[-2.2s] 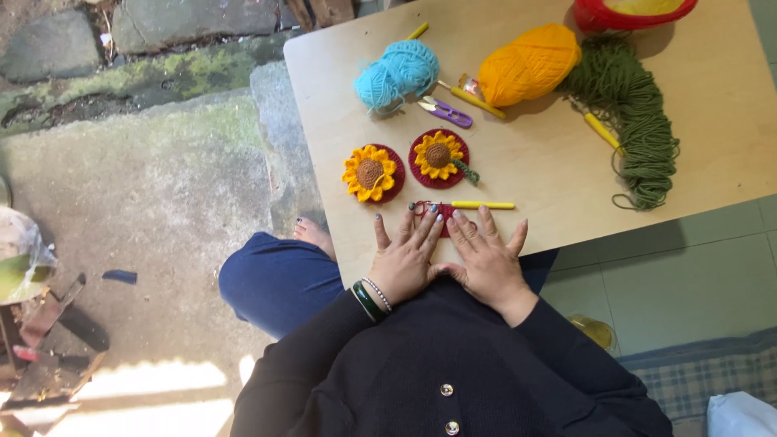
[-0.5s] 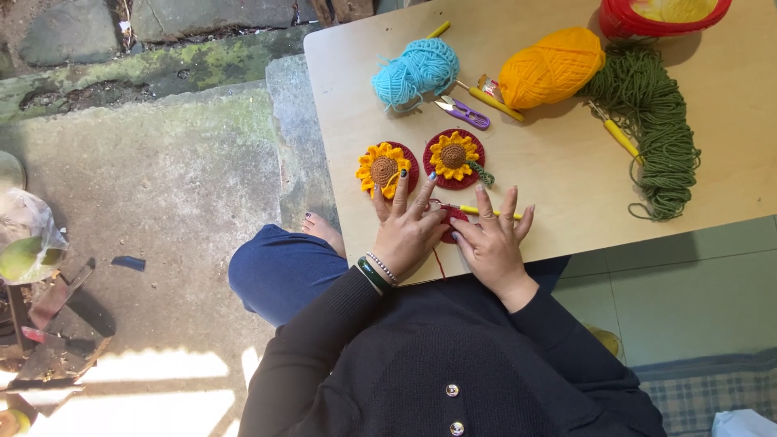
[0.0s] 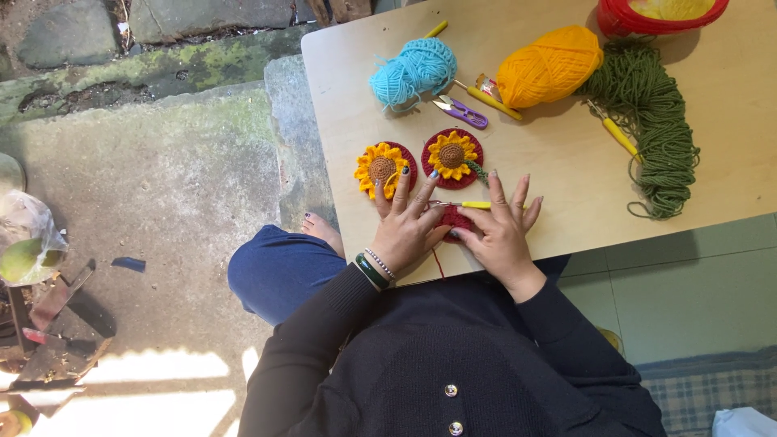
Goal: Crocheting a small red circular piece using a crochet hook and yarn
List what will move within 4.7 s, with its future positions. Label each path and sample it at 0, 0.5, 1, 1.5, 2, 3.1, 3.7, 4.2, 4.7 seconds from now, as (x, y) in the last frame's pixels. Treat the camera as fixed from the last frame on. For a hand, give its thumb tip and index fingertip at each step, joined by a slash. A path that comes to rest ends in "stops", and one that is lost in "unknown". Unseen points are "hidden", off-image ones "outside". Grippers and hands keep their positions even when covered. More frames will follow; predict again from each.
yellow-handled crochet hook: (481, 205) (481, 205) (481, 205) (481, 205) (481, 205) (481, 205) (479, 233) (489, 234) (498, 235)
left hand: (449, 225)/(443, 211) (445, 235)/(454, 224) (443, 228)/(444, 217) (439, 254)/(439, 240) (436, 250)/(440, 234) (446, 240)/(448, 217) (442, 234)/(444, 225) (442, 206)/(464, 182) (458, 212)/(465, 196)
right hand: (454, 230)/(460, 211) (477, 240)/(474, 228) (465, 229)/(470, 223) (457, 239)/(461, 233) (458, 243)/(456, 212) (465, 274)/(478, 274) (465, 268)/(469, 251) (464, 224)/(468, 220) (461, 234)/(456, 230)

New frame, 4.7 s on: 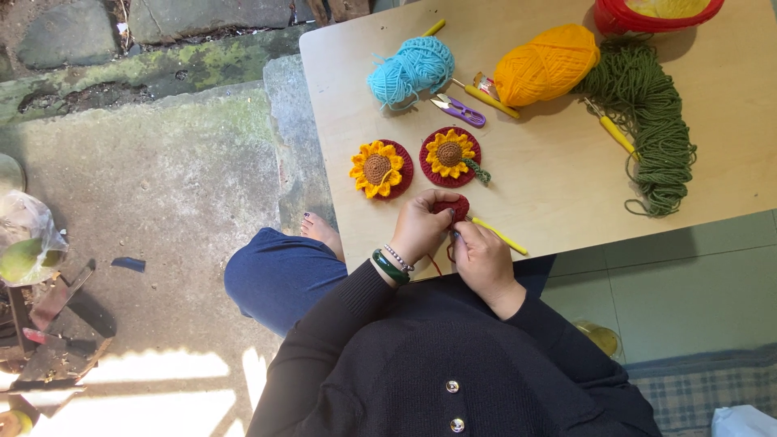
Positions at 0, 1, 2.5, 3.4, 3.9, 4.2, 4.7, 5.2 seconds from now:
red crocheted circle with trailing yarn: (453, 209) (449, 212) (446, 228) (435, 209) (431, 221) (436, 225) (442, 225) (443, 230)
yellow-handled crochet hook: (495, 234) (525, 242) (467, 215) (464, 207) (459, 213) (482, 248) (480, 237) hidden
left hand: (456, 212)/(463, 196) (443, 211)/(460, 201) (437, 230)/(440, 221) (434, 211)/(432, 195) (416, 193)/(434, 188) (433, 207)/(434, 191) (433, 225)/(417, 187) (434, 230)/(422, 192)
right hand: (459, 234)/(454, 230) (479, 224)/(473, 220) (454, 228)/(458, 236) (448, 219)/(446, 210) (442, 225)/(447, 226) (443, 215)/(440, 214) (459, 199)/(451, 212) (453, 222)/(454, 213)

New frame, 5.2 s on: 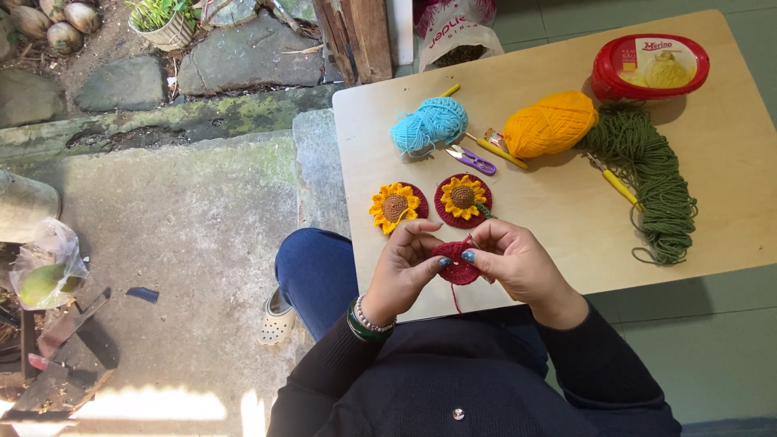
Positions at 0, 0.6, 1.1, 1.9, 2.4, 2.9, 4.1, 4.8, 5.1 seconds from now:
red crocheted circle with trailing yarn: (456, 262) (455, 259) (456, 264) (504, 262) (542, 262) (457, 260) stops
left hand: (449, 262)/(438, 227) (455, 268)/(454, 224) (454, 258)/(453, 248) (402, 266)/(410, 261) (304, 204)/(326, 194) (456, 272)/(454, 263) (460, 305)/(456, 261) (394, 329)/(366, 285) (349, 361)/(349, 329)
right hand: (466, 256)/(467, 248) (470, 253)/(463, 245) (464, 262)/(460, 252) (516, 251)/(504, 249) (554, 252)/(545, 248) (461, 248)/(453, 233) (457, 305)/(461, 260) (584, 314)/(651, 284) (508, 385)/(527, 330)

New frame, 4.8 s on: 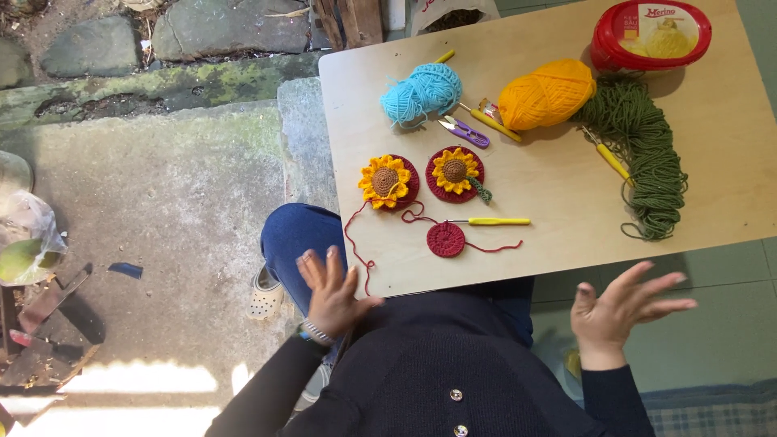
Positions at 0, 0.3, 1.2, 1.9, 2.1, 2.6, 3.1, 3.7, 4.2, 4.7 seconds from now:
left hand: (388, 308)/(359, 265) (342, 338)/(341, 308) (345, 332)/(344, 301) (345, 334)/(344, 302) (345, 333)/(344, 301) (345, 334)/(345, 302) (345, 333)/(345, 302) (346, 334)/(345, 302) (347, 334)/(345, 302) (275, 246)/(248, 234)
right hand: (575, 293)/(642, 264) (497, 359)/(517, 307) (492, 353)/(519, 299) (493, 358)/(520, 300) (492, 359)/(519, 300) (494, 360)/(520, 300) (493, 360)/(520, 300) (494, 359)/(521, 297) (494, 361)/(519, 298) (532, 255)/(533, 226)

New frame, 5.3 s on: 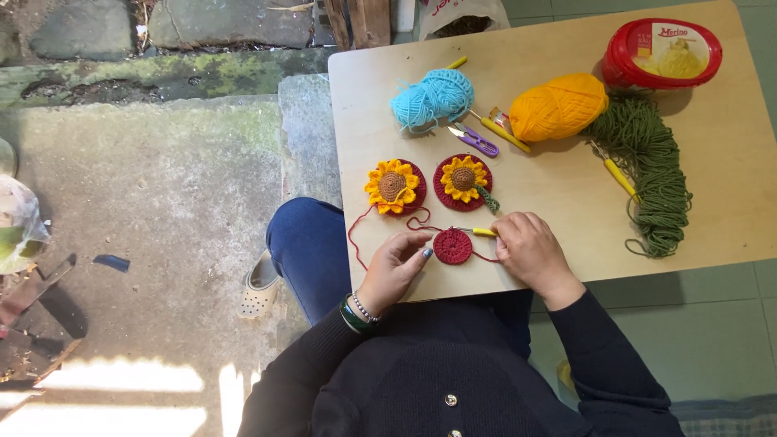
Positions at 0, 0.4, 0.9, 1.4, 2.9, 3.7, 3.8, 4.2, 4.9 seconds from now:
red crocheted circle with trailing yarn: (453, 246) (442, 213) (449, 239) (474, 260) (464, 251) (465, 252) (467, 250) (472, 247) (477, 256)
yellow-handled crochet hook: (489, 232) (486, 235) (494, 253) (518, 273) (515, 268) (513, 258) (517, 258) stops
left hand: (432, 249)/(431, 232) (423, 236)/(413, 223) (413, 228)/(441, 223) (468, 264)/(491, 235) (481, 254)/(471, 200) (479, 255)/(472, 205) (481, 254)/(466, 206) (469, 248)/(451, 192) (473, 261)/(481, 226)
right hand: (499, 240)/(496, 230) (498, 245)/(491, 231) (505, 263)/(494, 249) (526, 279)/(520, 269) (507, 264)/(507, 255) (500, 254)/(495, 234) (501, 253)/(500, 232) (508, 252)/(509, 233) (504, 251)/(496, 239)

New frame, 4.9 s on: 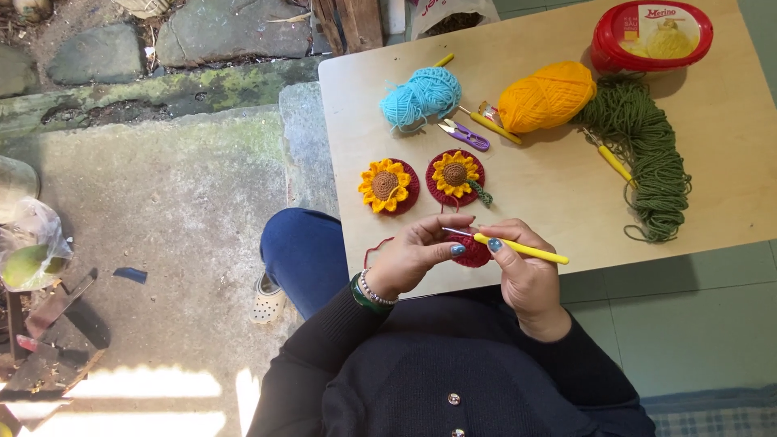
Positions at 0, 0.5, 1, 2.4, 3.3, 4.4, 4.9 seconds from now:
red crocheted circle with trailing yarn: (470, 248) (458, 257) (476, 248) (512, 271) (475, 231) (506, 251) (511, 262)
yellow-handled crochet hook: (512, 245) (518, 246) (544, 246) (571, 234) (540, 244) (574, 236) (581, 249)
left hand: (464, 251)/(471, 217) (474, 257)/(481, 220) (469, 272)/(484, 187) (463, 255)/(501, 219) (492, 238)/(486, 180) (477, 223)/(504, 210) (477, 295)/(505, 207)
right hand: (494, 240)/(485, 228) (498, 245)/(486, 232) (526, 242)/(516, 228) (560, 235)/(539, 228) (526, 239)/(517, 221) (563, 238)/(548, 220) (570, 250)/(559, 232)

